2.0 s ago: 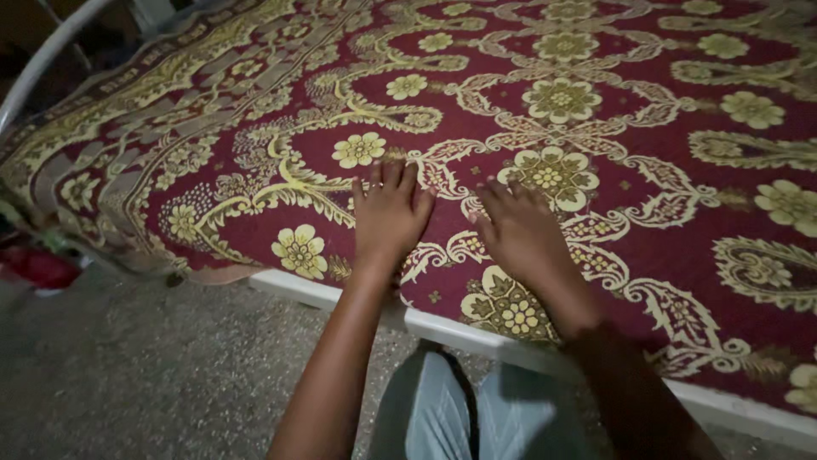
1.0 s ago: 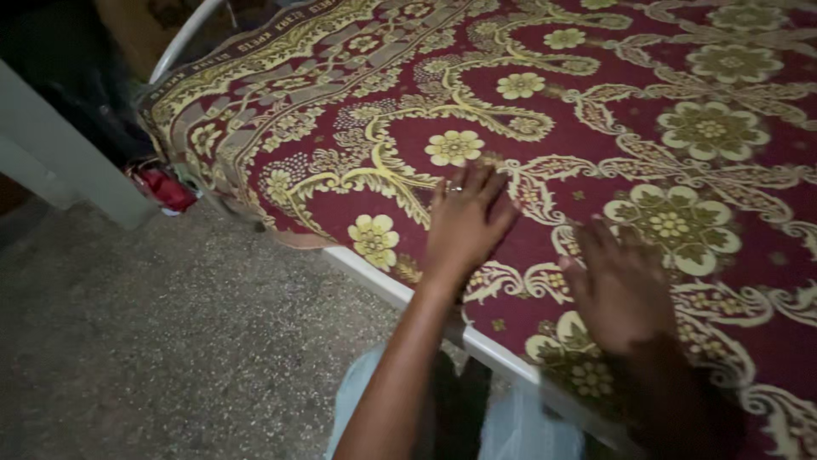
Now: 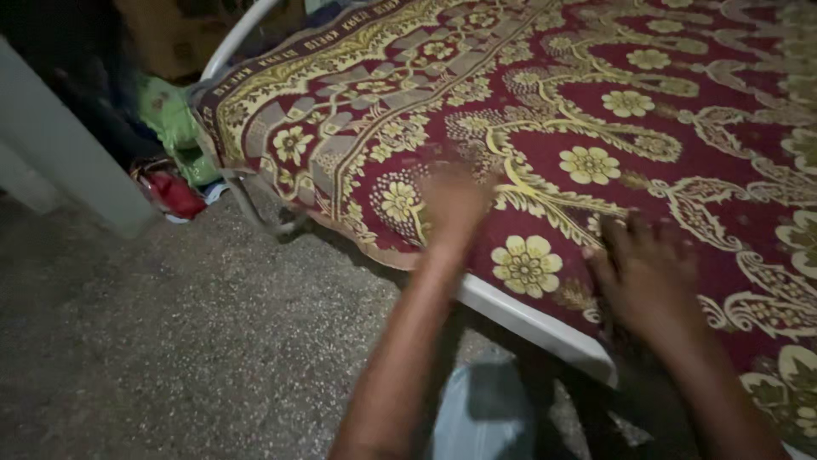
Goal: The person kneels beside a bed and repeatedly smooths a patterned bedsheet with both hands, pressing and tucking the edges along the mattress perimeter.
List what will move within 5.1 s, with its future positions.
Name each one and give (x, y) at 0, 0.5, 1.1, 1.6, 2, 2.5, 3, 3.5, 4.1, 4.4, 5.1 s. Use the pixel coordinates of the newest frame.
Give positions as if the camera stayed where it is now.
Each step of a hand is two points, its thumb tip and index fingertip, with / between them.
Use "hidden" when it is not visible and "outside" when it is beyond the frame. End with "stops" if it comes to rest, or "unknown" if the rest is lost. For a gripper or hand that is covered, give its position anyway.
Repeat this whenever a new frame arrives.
maroon and gold floral bedsheet: (562, 160) (542, 148) (549, 145) (574, 157) (600, 153) (620, 157) (661, 156) (811, 202) outside outside outside
left hand: (499, 168)/(462, 171) (337, 150)/(307, 133) (329, 150)/(314, 145) (368, 128)/(370, 106) (467, 143)/(456, 127) (464, 140)/(452, 124) (460, 138)/(447, 125) outside outside/(813, 195) outside/(798, 203) (801, 212)/(788, 191)
right hand: (588, 252)/(608, 214) (409, 213)/(436, 171) (403, 218)/(401, 206) (402, 213)/(398, 186) (689, 252)/(697, 237) (524, 241)/(526, 220) outside (716, 219)/(729, 213) outside (806, 218)/(791, 217) outside

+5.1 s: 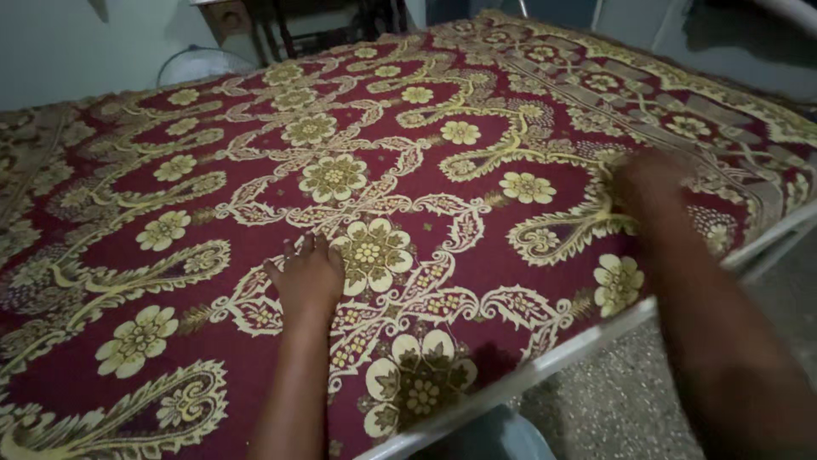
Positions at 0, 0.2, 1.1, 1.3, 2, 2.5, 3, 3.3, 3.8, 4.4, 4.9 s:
maroon and gold floral bedsheet: (370, 204) (363, 213) (110, 339) (70, 365) (28, 407) (16, 381) (52, 340) (62, 327) outside outside outside
left hand: (330, 250)/(318, 236) (334, 248)/(318, 233) outside outside outside outside outside outside outside outside outside
right hand: (629, 166)/(654, 149) (411, 158)/(434, 121) (249, 319)/(264, 308) outside/(16, 381) (50, 432)/(66, 379) outside outside outside outside outside outside

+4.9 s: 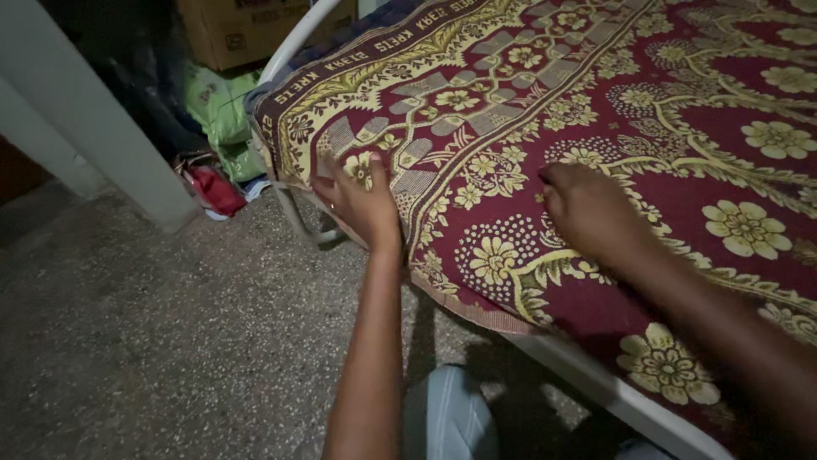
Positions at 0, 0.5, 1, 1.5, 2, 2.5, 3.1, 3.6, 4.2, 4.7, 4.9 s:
maroon and gold floral bedsheet: (581, 172) (576, 174) (577, 167) (581, 160) (580, 167) (580, 169) (581, 166) (588, 163) (608, 170) (619, 181) (621, 182)
left hand: (372, 153)/(322, 151) (353, 182)/(349, 186) (346, 179)/(343, 193) (321, 179)/(319, 179) (345, 190)/(336, 188) (403, 230)/(403, 158) (408, 228)/(429, 174) (388, 211)/(417, 179) (470, 272)/(497, 218) (502, 270)/(532, 241) (458, 262)/(505, 253)
right hand: (539, 186)/(538, 177) (461, 309)/(443, 257) (456, 276)/(453, 257) (457, 270)/(437, 253) (423, 284)/(432, 277) (498, 296)/(489, 216) (511, 310)/(456, 270) (510, 281)/(490, 253) (543, 293)/(553, 196) (580, 369)/(525, 311) (565, 334)/(531, 298)

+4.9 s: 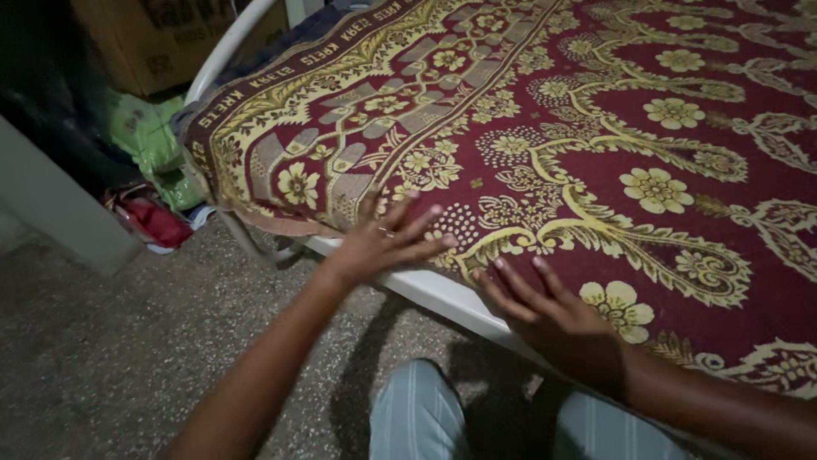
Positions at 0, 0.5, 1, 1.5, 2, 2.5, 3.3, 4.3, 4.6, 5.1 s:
maroon and gold floral bedsheet: (543, 160) (559, 159) (559, 169) (562, 167) (541, 158) (494, 145) (496, 147) (512, 149) (502, 149) (485, 137)
left hand: (411, 256)/(451, 239) (383, 268)/(426, 230) (502, 178)/(493, 149) (503, 183)/(492, 153) (479, 174)/(470, 153) (388, 184)/(388, 160) (246, 172)/(241, 177) (250, 176)/(237, 174) (225, 141)/(206, 139) (216, 110)/(207, 118)
right hand: (513, 306)/(477, 276) (577, 273)/(540, 248) (561, 308)/(547, 246) (567, 233)/(560, 179) (506, 198)/(510, 172) (383, 166)/(387, 147) (380, 164)/(388, 140) (389, 167)/(392, 140) stops

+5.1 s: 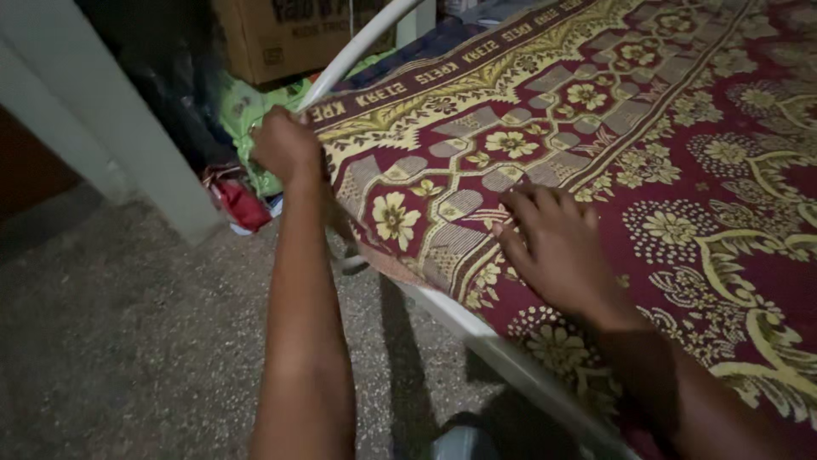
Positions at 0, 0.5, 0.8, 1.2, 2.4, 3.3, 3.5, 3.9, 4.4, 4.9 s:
maroon and gold floral bedsheet: (625, 211) (628, 214) (625, 209) (625, 212) (630, 222) (627, 206) (629, 215) (639, 241) (664, 247) (660, 245)
left hand: (310, 123)/(299, 131) (352, 95)/(340, 93) (337, 89)/(326, 87) (338, 97)/(330, 96) (348, 179)/(333, 187) (312, 126)/(315, 135) (315, 141)/(298, 169) (394, 243)/(382, 217) (417, 277)/(458, 224) (426, 282)/(461, 235)
right hand: (500, 231)/(510, 198) (496, 232)/(505, 197) (469, 290)/(477, 235) (464, 318)/(450, 248) (468, 320)/(465, 254) (465, 316)/(484, 296) (474, 313)/(491, 303) (441, 321)/(425, 263) (518, 368)/(464, 309) (530, 373)/(520, 339)

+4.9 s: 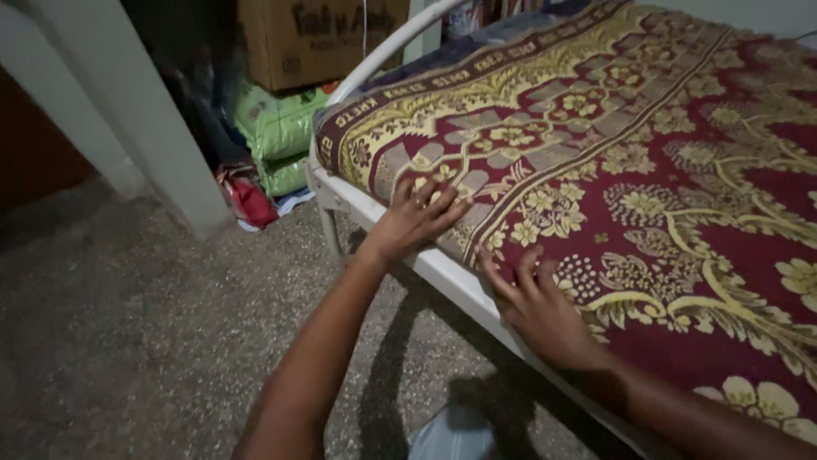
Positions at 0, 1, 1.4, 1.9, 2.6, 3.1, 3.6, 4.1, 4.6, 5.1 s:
maroon and gold floral bedsheet: (625, 204) (700, 222) (674, 215) (673, 218) (703, 215) (685, 219) (693, 205) (703, 211) (751, 220) (726, 223)
left hand: (436, 245)/(467, 203) (621, 249)/(616, 223) (558, 196)/(540, 169) (504, 165)/(485, 144) (390, 149)/(361, 146) (378, 167)/(371, 158) (543, 151)/(521, 131) (542, 159)/(524, 141) stops
right hand: (523, 307)/(515, 281) (631, 379)/(632, 270) (614, 371)/(645, 284) (611, 343)/(621, 322) (647, 396)/(629, 368) (596, 400)/(613, 398) (679, 228)/(663, 196) (662, 253)/(652, 218) (683, 330)/(664, 237) (700, 245)/(684, 234)

